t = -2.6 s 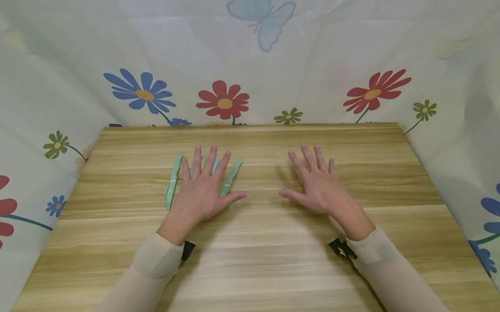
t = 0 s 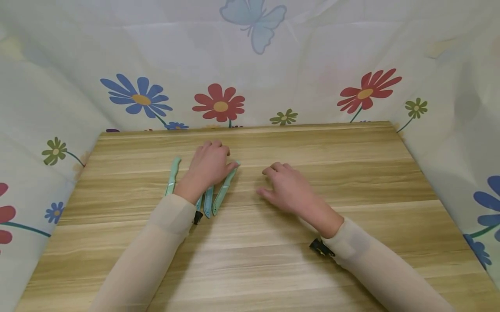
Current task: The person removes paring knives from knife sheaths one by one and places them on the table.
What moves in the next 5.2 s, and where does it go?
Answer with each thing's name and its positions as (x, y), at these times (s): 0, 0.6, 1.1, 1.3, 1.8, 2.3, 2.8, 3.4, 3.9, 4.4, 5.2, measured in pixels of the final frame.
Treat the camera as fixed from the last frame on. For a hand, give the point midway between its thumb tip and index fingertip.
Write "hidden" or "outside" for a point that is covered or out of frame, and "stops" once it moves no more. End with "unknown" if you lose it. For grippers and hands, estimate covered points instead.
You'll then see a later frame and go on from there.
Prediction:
green paring knife with white blade: (230, 178) (229, 179) (229, 179) (229, 180) (233, 179) (235, 180) (239, 175) (238, 169) (241, 159) (244, 157) (249, 161)
green knife sheath: (220, 200) (218, 201) (218, 203) (218, 202) (232, 192) (237, 192) (241, 187) (243, 182) (248, 177) (258, 178) (271, 170)
left hand: (229, 160) (230, 166) (231, 165) (229, 164) (227, 162) (226, 163) (228, 164) (227, 158) (227, 151) (225, 148) (229, 156)
right hand: (256, 181) (243, 186) (234, 191) (233, 191) (232, 194) (238, 198) (242, 194) (244, 189) (250, 180) (257, 172) (267, 168)

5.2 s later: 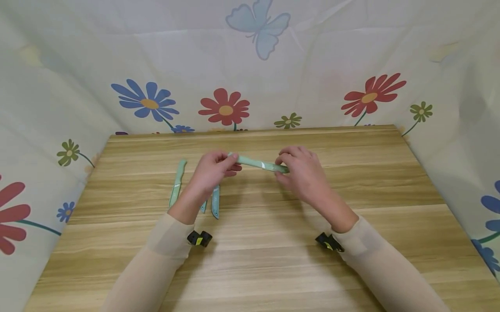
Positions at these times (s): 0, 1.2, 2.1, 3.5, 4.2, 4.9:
green paring knife with white blade: (254, 163) (255, 167) (256, 168) (256, 170) (256, 172) (258, 174)
left hand: (234, 158) (235, 163) (234, 162) (246, 170) (247, 172) (248, 174)
right hand: (271, 170) (273, 169) (274, 169) (270, 170) (262, 172) (262, 175)

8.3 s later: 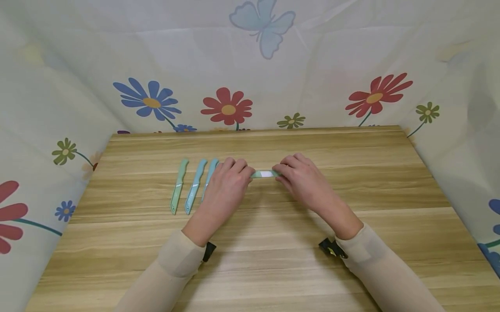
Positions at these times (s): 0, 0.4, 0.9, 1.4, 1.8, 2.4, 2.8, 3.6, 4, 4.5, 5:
green knife sheath: (276, 174) (277, 173) (278, 172) (280, 171) (279, 171) (279, 171) (282, 171) (286, 167) (289, 167) (296, 169) (302, 170)

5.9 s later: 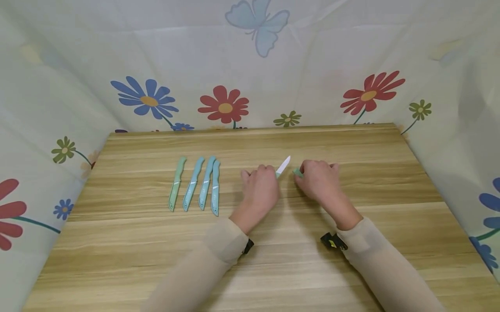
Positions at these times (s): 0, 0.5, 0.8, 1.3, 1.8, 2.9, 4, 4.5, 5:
green paring knife with white blade: (277, 174) (285, 177) (285, 178) (286, 178) (284, 178) (287, 181) (282, 188) stops
green knife sheath: (298, 173) (298, 175) (299, 176) (297, 177) (295, 180) (295, 186) stops
left hand: (266, 181) (273, 184) (273, 184) (277, 186) (277, 186) (280, 187) (259, 175) (243, 170) (227, 167)
right hand: (293, 176) (295, 180) (294, 182) (292, 184) (289, 183) (289, 183) (286, 171) (282, 171) (275, 174)

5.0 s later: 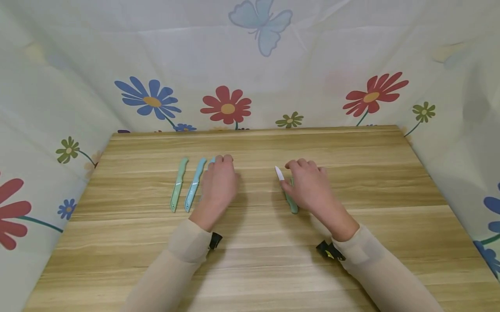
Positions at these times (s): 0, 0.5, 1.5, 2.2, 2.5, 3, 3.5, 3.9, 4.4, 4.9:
blue paring knife in sheath: (217, 187) (217, 187) (223, 199) (231, 190) (233, 189) (234, 188) (234, 185) (237, 181) (237, 178) (235, 178)
left hand: (229, 168) (219, 169) (216, 167) (217, 169) (218, 169) (219, 171) (220, 168) (220, 160) (219, 156) (215, 154)
right hand: (278, 175) (272, 179) (261, 185) (241, 199) (236, 202) (236, 201) (240, 198) (243, 195) stops

